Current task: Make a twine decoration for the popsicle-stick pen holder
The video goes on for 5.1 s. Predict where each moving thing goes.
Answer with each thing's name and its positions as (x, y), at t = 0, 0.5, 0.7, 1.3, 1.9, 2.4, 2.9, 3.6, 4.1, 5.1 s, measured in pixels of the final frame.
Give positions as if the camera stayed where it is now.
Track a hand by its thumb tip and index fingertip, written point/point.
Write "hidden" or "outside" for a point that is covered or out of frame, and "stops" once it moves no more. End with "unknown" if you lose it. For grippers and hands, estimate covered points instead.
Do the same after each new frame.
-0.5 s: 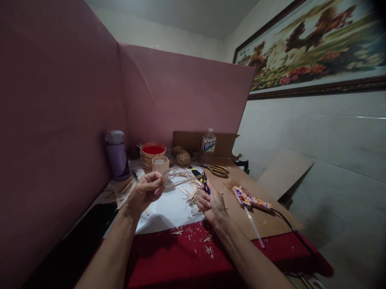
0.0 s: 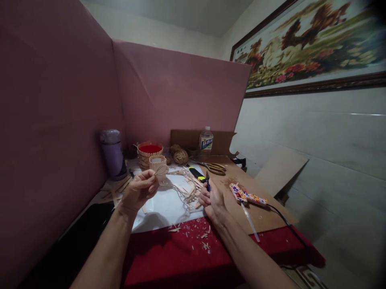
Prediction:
blue-handled cutting pliers: (208, 183) (195, 172) (195, 174) (198, 181) (200, 187) stops
length of jute twine: (173, 185) (174, 186) (174, 182) (181, 176) (186, 174) (190, 187) (172, 195) (169, 186) (171, 188) (171, 185)
left hand: (157, 178)/(155, 179) (158, 174)/(156, 174) (163, 175)/(162, 176) (176, 179)/(176, 184) (180, 185)/(180, 189) (181, 200)/(178, 205) (178, 182)/(177, 186) (169, 177)/(165, 183) stops
right hand: (209, 177)/(205, 186) (193, 178)/(193, 178) (185, 173)/(183, 174) (179, 174)/(176, 177) (191, 159)/(191, 163) (197, 163)/(196, 168) (173, 196)/(174, 198) (174, 185)/(176, 188) (174, 188)/(175, 191) (175, 186)/(179, 190)

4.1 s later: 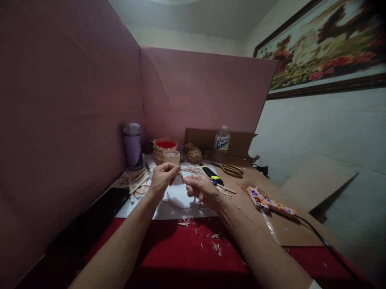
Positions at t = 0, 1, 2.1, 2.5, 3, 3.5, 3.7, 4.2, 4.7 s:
left hand: (182, 166)/(178, 173) (181, 166)/(177, 175) (187, 171)/(186, 175) (187, 172)/(185, 176) (188, 173)/(185, 178) (189, 173)/(186, 179) (189, 173)/(186, 178) (190, 174)/(187, 178) (187, 174)/(184, 175)
right hand: (185, 179)/(186, 183) (187, 178)/(190, 182) (187, 172)/(186, 181) (189, 173)/(188, 181) (190, 176)/(187, 174) (189, 178)/(185, 173) (189, 177)/(186, 176) (189, 178)/(189, 180) (188, 179)/(187, 181)

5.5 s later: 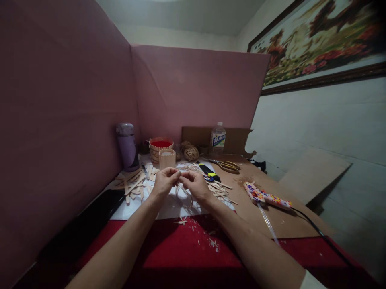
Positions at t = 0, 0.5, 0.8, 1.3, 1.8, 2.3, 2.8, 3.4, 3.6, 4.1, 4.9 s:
length of jute twine: (180, 188) (181, 173) (184, 168) (181, 185) (180, 187) stops
left hand: (183, 172)/(180, 175) (174, 168)/(171, 171) (171, 166)/(167, 169) (185, 173)/(182, 175) (185, 175)/(183, 175) (187, 173)/(185, 173) (186, 172)/(185, 174) (185, 174)/(186, 174) (185, 174)/(186, 174) (186, 174)/(187, 174) (185, 172)/(184, 175)
right hand: (179, 176)/(178, 178) (191, 164)/(193, 173) (203, 162)/(206, 167) (181, 176)/(182, 184) (182, 176)/(184, 181) (184, 171)/(185, 178) stops

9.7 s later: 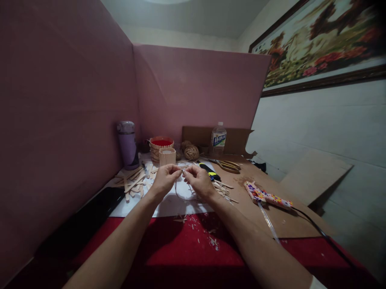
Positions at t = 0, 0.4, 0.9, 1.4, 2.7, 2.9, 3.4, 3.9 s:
length of jute twine: (177, 184) (177, 183) (177, 182) (181, 181) (185, 178) (186, 180) stops
left hand: (185, 171)/(184, 173) (184, 171)/(183, 172) (184, 170)/(183, 171) (185, 172)/(185, 173) (185, 177)/(182, 175) (185, 176)/(181, 175) (184, 177)/(181, 173) (178, 168)/(173, 167)
right hand: (184, 171)/(185, 176) (185, 171)/(186, 176) (184, 171)/(185, 175) (181, 175)/(179, 175) (187, 173)/(184, 175) (190, 174)/(185, 174) (188, 171)/(186, 174) (191, 164)/(194, 169)

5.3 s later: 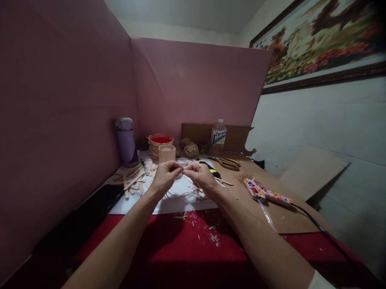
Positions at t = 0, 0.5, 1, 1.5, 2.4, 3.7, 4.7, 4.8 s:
left hand: (186, 170)/(184, 169) (187, 169)/(186, 170) (186, 172)/(184, 173) (187, 171)/(184, 173) (185, 173)/(184, 173) (185, 166)/(184, 166) (176, 165)/(172, 165) (171, 163)/(169, 163)
right hand: (182, 170)/(186, 174) (183, 170)/(188, 174) (183, 173)/(186, 175) (184, 172)/(186, 175) (184, 172)/(185, 176) (186, 170)/(184, 170) (187, 167)/(189, 178) (198, 161)/(200, 171)

